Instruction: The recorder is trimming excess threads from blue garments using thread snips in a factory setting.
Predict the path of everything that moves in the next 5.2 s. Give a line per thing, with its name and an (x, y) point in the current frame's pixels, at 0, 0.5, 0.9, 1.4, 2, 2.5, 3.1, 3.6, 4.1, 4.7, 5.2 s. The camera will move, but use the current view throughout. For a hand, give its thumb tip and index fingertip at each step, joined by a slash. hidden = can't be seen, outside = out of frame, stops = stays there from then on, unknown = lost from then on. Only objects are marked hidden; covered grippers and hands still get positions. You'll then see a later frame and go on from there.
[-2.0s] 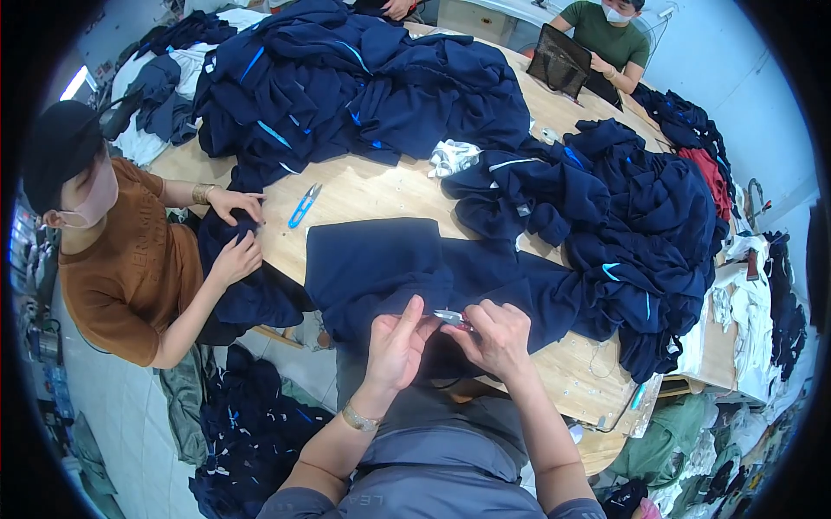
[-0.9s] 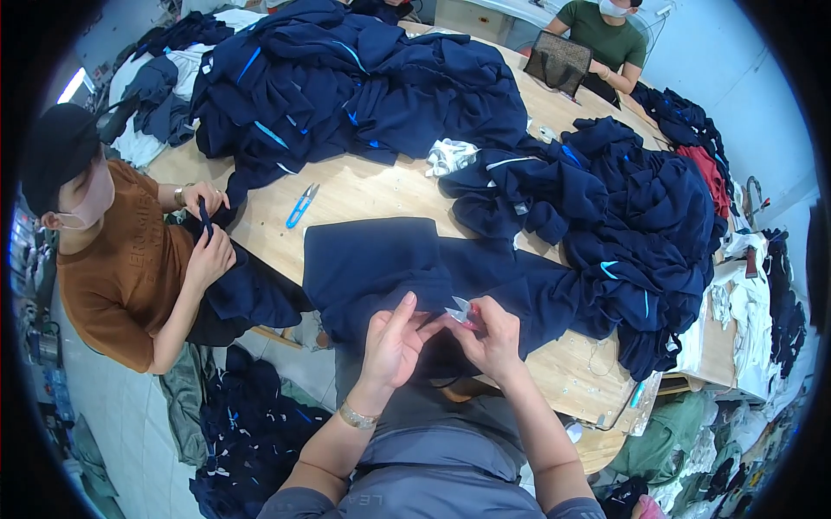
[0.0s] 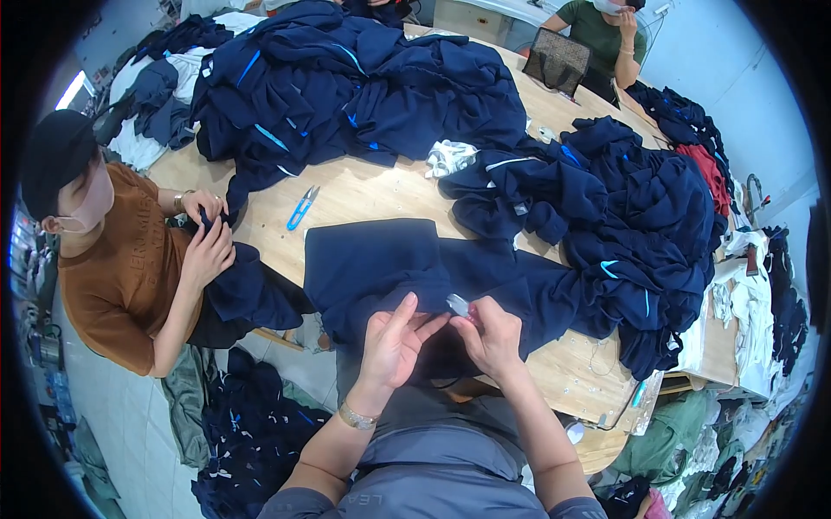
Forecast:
red-handled thread snips: (466, 311) (471, 335) (467, 331) (471, 322) (477, 306) (504, 273) (480, 298) (464, 302) (445, 342) (478, 327) (460, 325)
left hand: (410, 297)/(431, 300) (435, 316)/(442, 309) (437, 318)/(441, 308) (432, 317)/(436, 309) (439, 323)/(441, 307) (435, 331)/(431, 305) (403, 297)/(423, 293) (414, 301)/(426, 296) (417, 304)/(425, 309) (413, 295)/(433, 294) (417, 297)/(437, 305)
right hand: (446, 323)/(469, 320) (451, 313)/(456, 310) (460, 320)/(465, 307) (451, 331)/(473, 323) (456, 318)/(474, 317) (490, 272)/(485, 284) (453, 293)/(458, 280) (449, 309)/(468, 301) (452, 318)/(443, 296) (468, 308)/(470, 293) (467, 305)/(463, 294)

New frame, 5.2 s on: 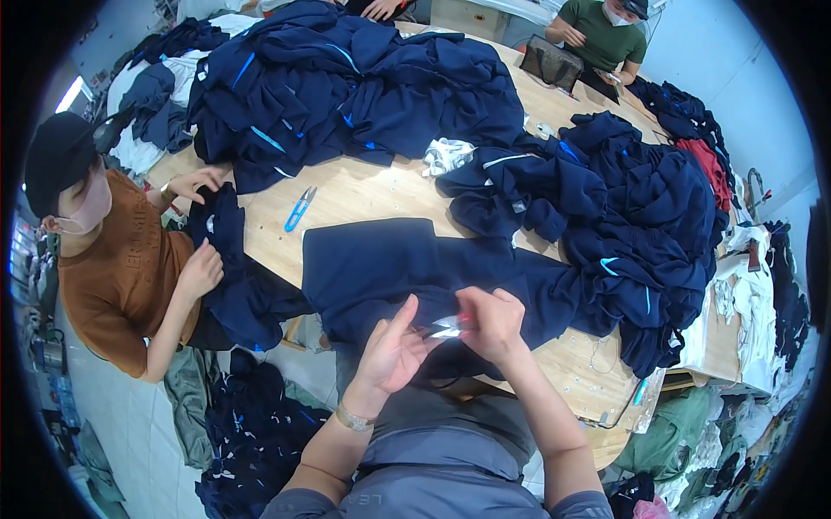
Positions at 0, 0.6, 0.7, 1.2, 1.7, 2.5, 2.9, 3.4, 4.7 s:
red-handled thread snips: (458, 326) (484, 299) (474, 302) (482, 313) (476, 293) (482, 295) (480, 295) (467, 313) (549, 286)
left hand: (414, 298)/(434, 305) (407, 289)/(430, 288) (403, 291)/(430, 291) (408, 293)/(424, 291) (416, 299)/(432, 294) (428, 308)/(434, 303) (434, 312)/(437, 311) (412, 299)/(430, 296) (390, 286)/(416, 280)
right hand: (465, 305)/(461, 294) (462, 298)/(464, 285) (457, 295)/(457, 284) (461, 299)/(464, 291) (446, 296)/(451, 293) (450, 305)/(451, 305) (452, 304)/(454, 308) (453, 315)/(472, 315) (522, 279)/(531, 290)

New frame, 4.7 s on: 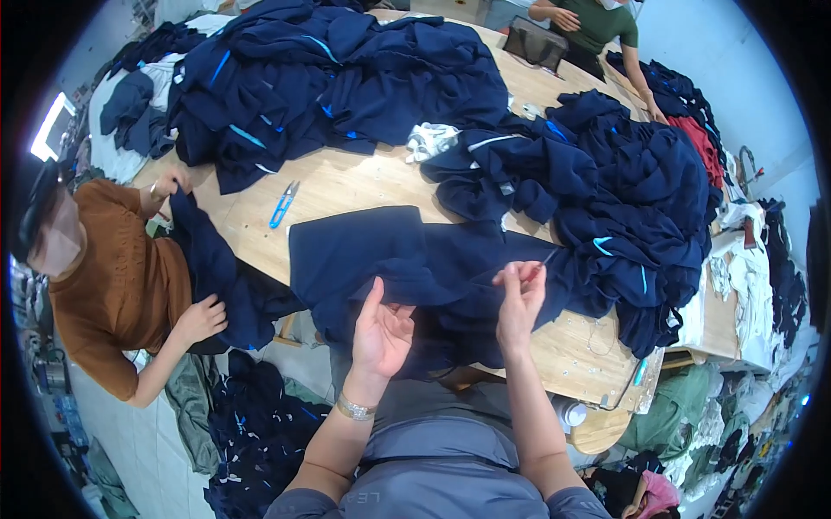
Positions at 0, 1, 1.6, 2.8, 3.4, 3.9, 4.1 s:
red-handled thread snips: (538, 269) (491, 300) (454, 303) (431, 337) (459, 318) (511, 272) (517, 265)
left hand: (374, 279)/(400, 271) (395, 286)/(411, 287) (392, 291)/(415, 283) (395, 296)/(404, 305) (373, 299)/(430, 283) (364, 303)/(390, 329) outside
right hand: (510, 264)/(520, 275) (467, 302)/(482, 302) (446, 310)/(469, 306) (433, 318)/(428, 308) (461, 310)/(451, 279) (494, 269)/(502, 288) (500, 263)/(511, 282)

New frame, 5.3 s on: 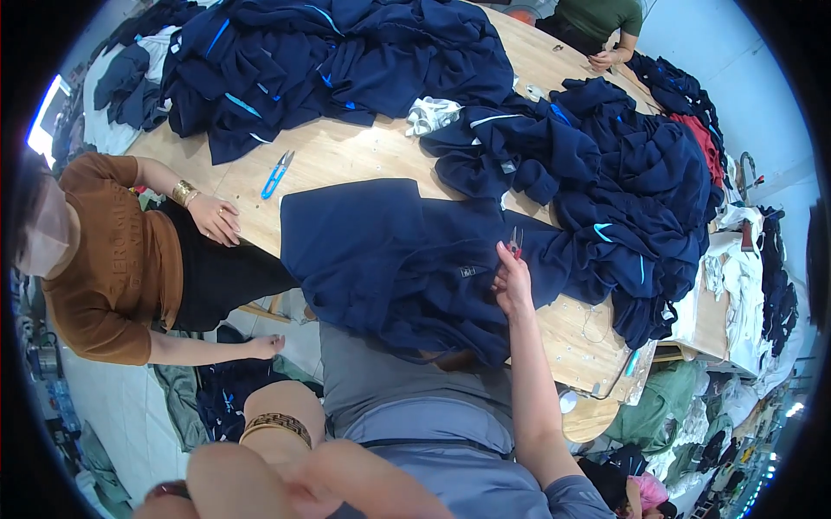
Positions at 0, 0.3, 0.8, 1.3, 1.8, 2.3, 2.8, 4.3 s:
red-handled thread snips: (515, 248) (523, 247) (499, 244) (498, 271) (493, 259) (477, 258) (483, 258) (449, 278)
left hand: (245, 446)/(272, 415) (436, 230)/(472, 201) (423, 229)/(417, 253) (423, 273)/(425, 247) (426, 283)/(423, 258) (426, 283)/(427, 264) (425, 281)/(429, 261) (433, 294)/(434, 273)
right hand: (501, 241)/(510, 262) (508, 240)/(516, 259) (476, 234)/(474, 231) (470, 250)/(472, 246) (464, 246)/(463, 242) (457, 243)/(454, 242) (459, 244)/(458, 243) (437, 287)/(462, 279)

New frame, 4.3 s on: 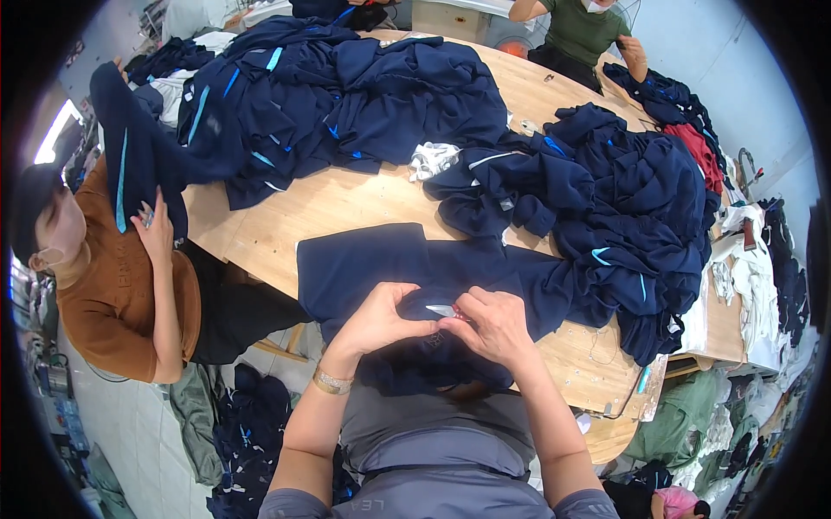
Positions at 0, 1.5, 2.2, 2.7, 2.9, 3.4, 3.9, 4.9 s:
red-handled thread snips: (453, 313) (465, 315) (496, 291) (448, 318) (486, 295) (459, 318) (442, 324) (459, 312)
left hand: (438, 328)/(439, 309) (445, 317)/(443, 292) (441, 318)/(427, 314) (430, 321)/(421, 318) (433, 319)/(423, 316) (432, 319)/(420, 316) (430, 324)/(413, 319) (425, 315)/(430, 294)
right hand: (442, 322)/(465, 313) (440, 313)/(445, 294) (473, 291)/(472, 290) (457, 305)/(456, 294) (462, 302)/(466, 291) (457, 308)/(458, 294) (459, 313)/(452, 302) (456, 307)/(456, 291)

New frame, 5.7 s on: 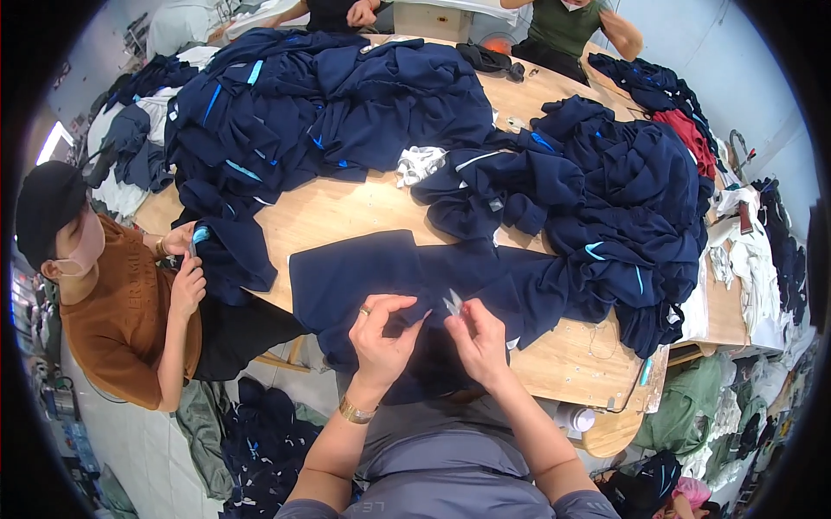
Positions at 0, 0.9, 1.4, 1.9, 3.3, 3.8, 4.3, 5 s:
red-handled thread snips: (458, 310) (473, 288) (503, 266) (513, 263) (455, 309) (457, 312) (463, 287) (527, 253)
navy blue shorts: (421, 292) (425, 301) (419, 307) (421, 305) (426, 319) (424, 315) (422, 314) (418, 307)
left hand: (420, 316)/(411, 302) (431, 320)/(410, 296) (419, 319)/(422, 293) (410, 322)/(400, 301) (421, 302)/(419, 309) (418, 300)/(420, 310) (424, 296)/(422, 308) (375, 299)/(385, 303)
right hand: (451, 316)/(460, 317) (465, 294)/(470, 304) (460, 302)/(488, 289) (472, 296)/(499, 288) (446, 323)/(473, 308) (446, 328)/(475, 313) (445, 308)/(460, 295) (492, 274)/(515, 270)

